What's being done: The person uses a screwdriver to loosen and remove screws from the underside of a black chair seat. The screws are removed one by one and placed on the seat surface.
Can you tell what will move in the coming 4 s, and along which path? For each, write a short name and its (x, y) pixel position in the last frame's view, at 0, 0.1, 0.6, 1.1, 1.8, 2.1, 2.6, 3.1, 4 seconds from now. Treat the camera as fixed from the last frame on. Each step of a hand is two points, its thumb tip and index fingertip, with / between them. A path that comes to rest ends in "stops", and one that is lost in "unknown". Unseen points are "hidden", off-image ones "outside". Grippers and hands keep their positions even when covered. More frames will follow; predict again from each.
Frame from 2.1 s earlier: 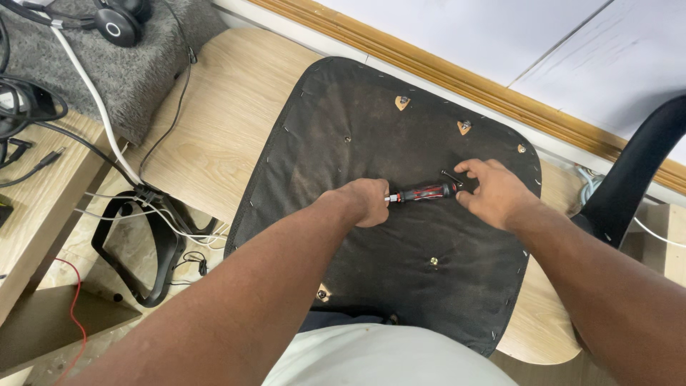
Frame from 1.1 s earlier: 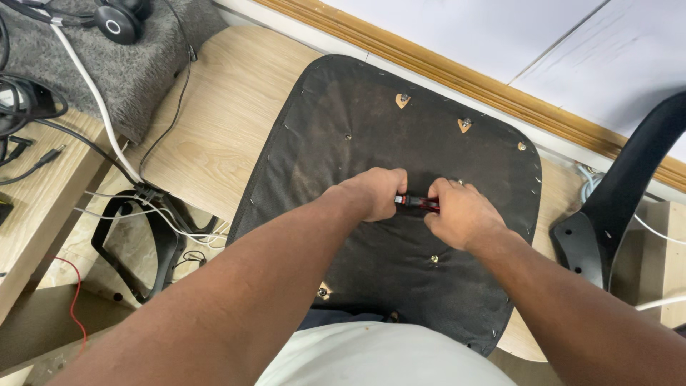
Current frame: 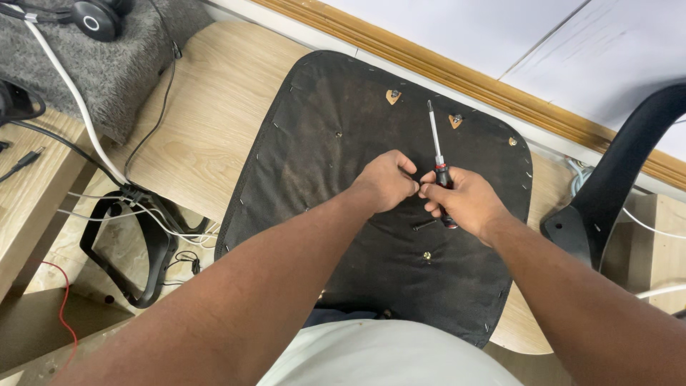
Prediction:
red and black screwdriver: (441, 166) (442, 168) (468, 182) (490, 169) (467, 151) (458, 148) (463, 146) (459, 147) (451, 148)
black screw with shiny head: (414, 180) (423, 190) (443, 184) (461, 180) (441, 165) (441, 165) (441, 164) (441, 166) hidden
left hand: (414, 188)/(410, 173) (413, 194)/(414, 172) (394, 228)/(415, 191) (394, 236)/(412, 188) (388, 234)/(415, 191) (386, 234)/(415, 191) (381, 231)/(414, 192) (378, 230)/(414, 192) (374, 232)/(413, 193)
right hand: (426, 188)/(423, 189) (431, 187)/(429, 189) (451, 193)/(456, 206) (472, 180)/(470, 182) (447, 160)/(459, 177) (443, 166)/(455, 170) (449, 162)/(455, 168) (446, 162)/(455, 172) (446, 161)/(458, 164)

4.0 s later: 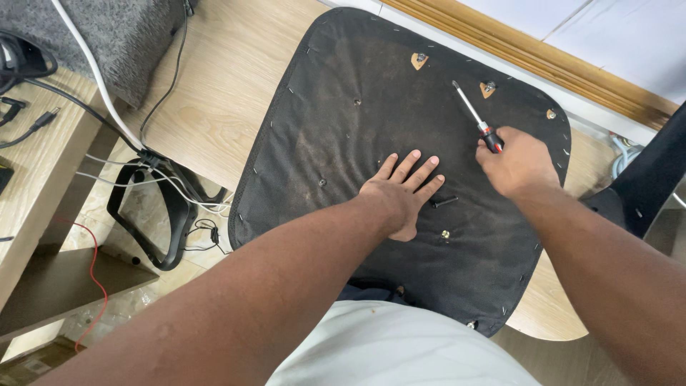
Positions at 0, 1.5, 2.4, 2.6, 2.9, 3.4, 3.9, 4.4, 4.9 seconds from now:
red and black screwdriver: (486, 131) (485, 134) (489, 140) (482, 136) (492, 133) (499, 147) (519, 137) (516, 140) (514, 139)
black screw with shiny head: hidden hidden hidden hidden hidden (469, 158) (469, 158) (452, 160) (451, 163)
left hand: (397, 222)/(441, 180) (404, 225)/(441, 180) (405, 226)/(440, 181) (400, 223)/(440, 181) (399, 225)/(440, 182) (397, 220)/(438, 179) (421, 196)/(443, 160) (402, 196)/(448, 160) (408, 194)/(453, 159)
right hand: (479, 146)/(492, 149) (478, 155)/(486, 149) (479, 161)/(496, 164) (479, 159)/(488, 142) (478, 155)/(501, 142) (504, 170)/(508, 148) (555, 131)/(583, 106) (549, 130)/(576, 107) (545, 125)/(568, 102)

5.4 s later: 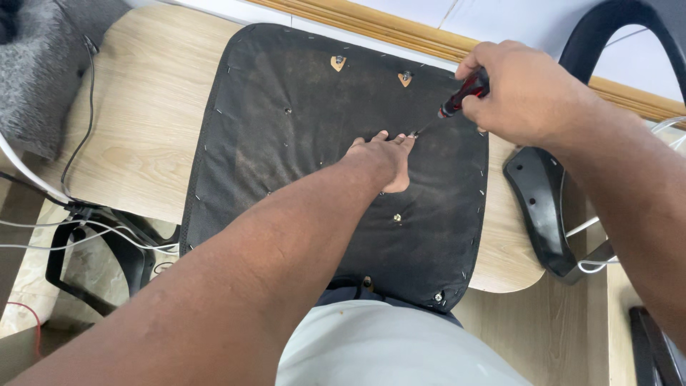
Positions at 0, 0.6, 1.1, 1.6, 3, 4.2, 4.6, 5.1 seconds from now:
red and black screwdriver: (453, 104) (463, 103) (469, 96) (471, 91) (471, 108) (477, 99) (470, 102) (472, 103)
black screw with shiny head: (413, 135) (429, 132) (432, 126) stops
left hand: (379, 175)/(408, 137) (379, 180)/(401, 146) (374, 191)/(398, 146) (374, 191)/(399, 146) (370, 194)/(397, 147) stops
right hand: (463, 99)/(466, 68) (476, 88)/(498, 73) (478, 80)/(497, 67) (474, 91)/(483, 52) (479, 105)/(497, 93) (516, 20)/(507, 50) (488, 25)/(483, 58) (496, 34)/(491, 62)

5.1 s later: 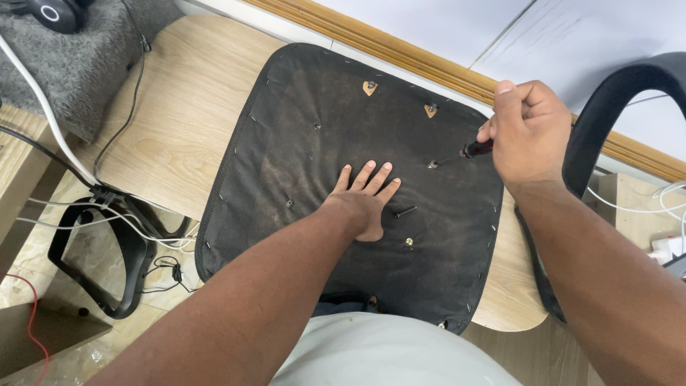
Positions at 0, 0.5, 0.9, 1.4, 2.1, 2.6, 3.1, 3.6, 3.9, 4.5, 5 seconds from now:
red and black screwdriver: (475, 149) (480, 152) (492, 159) (496, 155) (493, 152) (495, 154) (485, 139) (477, 139) (482, 133) (478, 127) (477, 132)
left hand: (365, 226)/(397, 182) (443, 319)/(419, 297) (525, 37)/(486, 62) (465, 331)/(431, 330) (455, 358)/(433, 364) (404, 165)/(393, 135) (366, 210)/(383, 162) (359, 202)/(380, 161) (356, 202)/(379, 162) (371, 210)/(377, 164) (364, 215)/(374, 166)
right hand: (505, 84)/(498, 110) (517, 86)/(506, 117) (532, 88)/(523, 120) (540, 85)/(530, 116) (534, 82)/(524, 116) (537, 94)/(527, 107) (481, 148)/(495, 136) (480, 145)/(481, 128) (485, 116)/(514, 119) (470, 115)/(491, 112) (462, 129)/(470, 132)

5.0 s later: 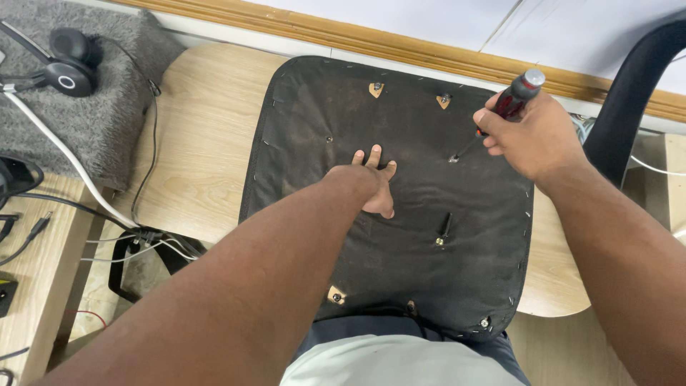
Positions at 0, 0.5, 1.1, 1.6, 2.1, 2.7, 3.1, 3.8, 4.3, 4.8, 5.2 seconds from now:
right hand: (479, 117)/(488, 118) (488, 123)/(513, 119) (482, 130)/(491, 120) (489, 117)/(493, 94) (486, 121)/(491, 108) (482, 119)/(489, 111) (485, 126)/(487, 118) (489, 118)/(502, 105) (499, 104)/(508, 84) (501, 106)/(513, 79) (494, 113)/(506, 86)

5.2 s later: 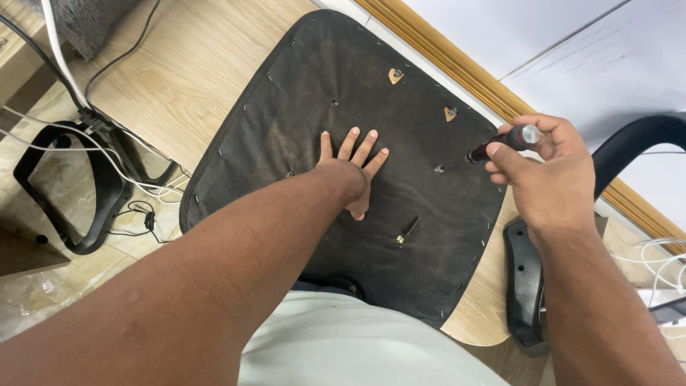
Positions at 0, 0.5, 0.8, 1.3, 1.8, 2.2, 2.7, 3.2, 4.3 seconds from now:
right hand: (498, 148)/(517, 127) (495, 148)/(524, 132) (492, 149)/(513, 134) (498, 149)/(520, 136) (508, 149)/(522, 135) (505, 152)/(518, 139) (502, 145)/(513, 132) (503, 143)/(524, 129) (499, 145)/(534, 153)

